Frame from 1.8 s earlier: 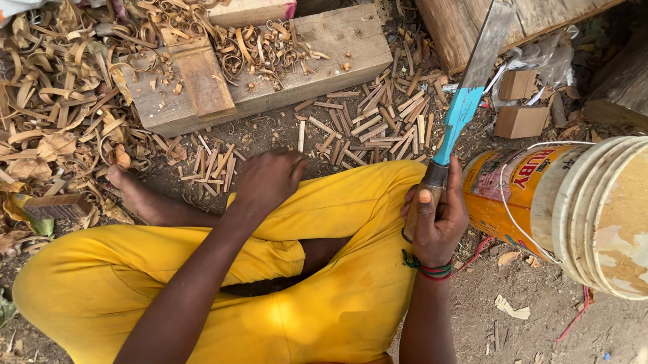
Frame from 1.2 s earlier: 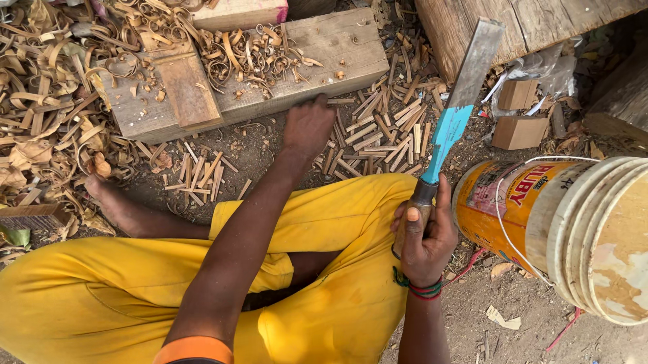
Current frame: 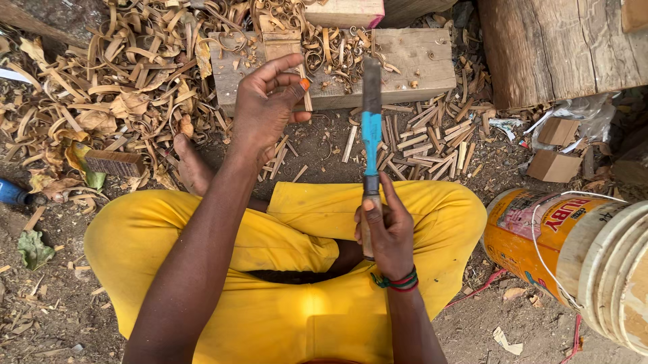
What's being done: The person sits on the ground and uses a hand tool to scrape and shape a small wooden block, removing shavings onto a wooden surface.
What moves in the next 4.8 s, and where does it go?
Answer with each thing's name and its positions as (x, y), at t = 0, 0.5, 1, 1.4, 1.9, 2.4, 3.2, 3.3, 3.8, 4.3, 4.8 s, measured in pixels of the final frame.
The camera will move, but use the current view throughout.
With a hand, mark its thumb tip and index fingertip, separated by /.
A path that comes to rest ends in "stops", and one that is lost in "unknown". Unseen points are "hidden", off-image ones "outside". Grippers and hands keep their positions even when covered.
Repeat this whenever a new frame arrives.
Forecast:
wide chisel with blue-painted blade: (372, 140) (362, 142) (359, 142) (358, 141) (350, 142) (347, 143) (311, 149) (305, 148) (303, 145) stops
small thin wooden stick: (305, 89) (295, 73) (285, 57) (284, 69) hidden hidden (295, 72) (293, 72) hidden hidden hidden
left hand: (303, 89)/(301, 59) (297, 88)/(297, 52) (285, 66)/(274, 37) (271, 51)/(269, 53) (288, 85)/(293, 71) (282, 83)/(283, 72) (263, 88)/(282, 61) (268, 92)/(280, 62) stops
right hand: (365, 202)/(379, 172) (360, 207)/(374, 177) (359, 209)/(373, 178) (359, 207)/(372, 177) (354, 208)/(366, 177) (349, 209)/(364, 177) (320, 220)/(327, 184) (313, 219)/(322, 183) (312, 216)/(320, 182) (314, 213)/(319, 181) (312, 211)/(317, 175)

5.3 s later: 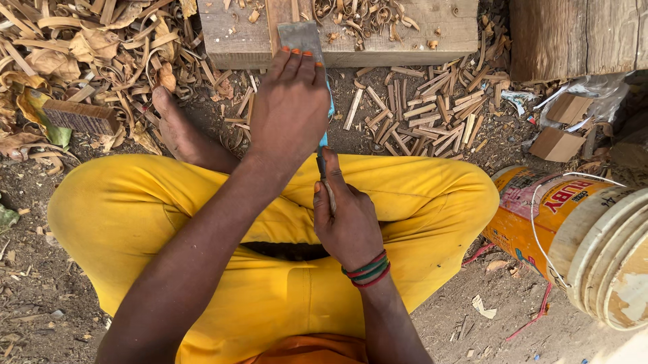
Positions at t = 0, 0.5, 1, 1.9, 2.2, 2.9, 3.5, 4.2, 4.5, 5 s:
wide chisel with blue-painted blade: (320, 105) (308, 70) (359, 102) (348, 117) (340, 117) (324, 114) (324, 114) (330, 109) (327, 116) (311, 78)
left hand: (311, 86)/(313, 63) (309, 49)/(309, 16) (264, 35)/(276, 11) (291, 39)/(309, 13) (291, 30)/(295, 21) (273, 48)/(290, 16) (279, 50)/(287, 23) (275, 45)/(278, 26) (314, 76)/(323, 51) (312, 57)/(314, 37)
right hand: (318, 188)/(329, 146) (304, 151)/(315, 111) (346, 187)/(364, 148) (346, 193)/(357, 161) (343, 193)/(353, 161) (328, 192)/(338, 158) (330, 192)/(339, 159) (343, 180)/(347, 154) (329, 185)/(339, 147) (307, 150)/(317, 114)

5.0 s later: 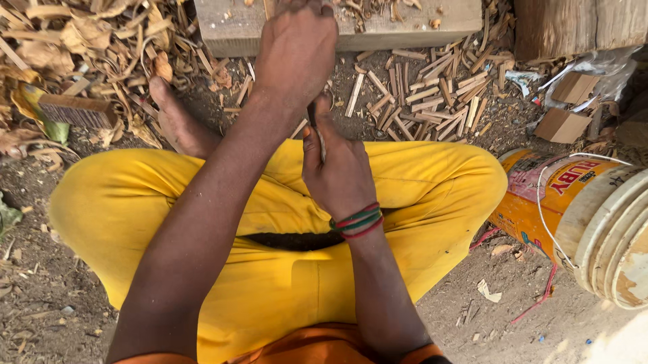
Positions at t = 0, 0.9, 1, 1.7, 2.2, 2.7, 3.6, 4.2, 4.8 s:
wide chisel with blue-painted blade: (311, 61) (340, 108) (336, 105) (329, 99) (329, 100) (329, 98) (328, 81) (336, 106) (328, 98)
left hand: (311, 39)/(312, 18) (283, 19)/(274, 11) (281, 15)/(274, 10) (277, 34)/(286, 8) (274, 31)/(284, 8) (276, 31)/(283, 7) (274, 23)/outside (268, 17)/(279, 3) (267, 21)/(280, 5)
right hand: (309, 135)/(318, 98) (346, 184)/(354, 153) (345, 183)/(352, 152) (337, 178)/(345, 146) (337, 177)/(345, 145) (339, 174)/(346, 144) (336, 155)/(342, 124) (349, 182)/(356, 151) (340, 176)/(346, 145)

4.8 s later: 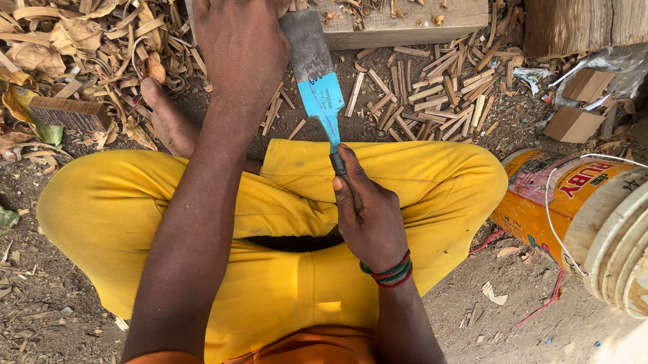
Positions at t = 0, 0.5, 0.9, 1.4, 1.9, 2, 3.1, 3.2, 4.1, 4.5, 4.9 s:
wide chisel with blue-painted blade: (323, 99) (320, 94) (315, 75) (323, 66) (349, 118) (350, 116) (321, 102) (320, 101) (323, 98) (333, 110) (334, 112)
right hand: (335, 180)/(342, 147) (329, 176)/(336, 137) (312, 150)/(319, 111) (328, 149)/(340, 114) (353, 194)/(363, 162) (354, 194)/(364, 162) (335, 181)/(341, 150) (334, 181)/(340, 150) (332, 180)/(339, 143) (342, 187)/(348, 156) (341, 189)/(348, 157)

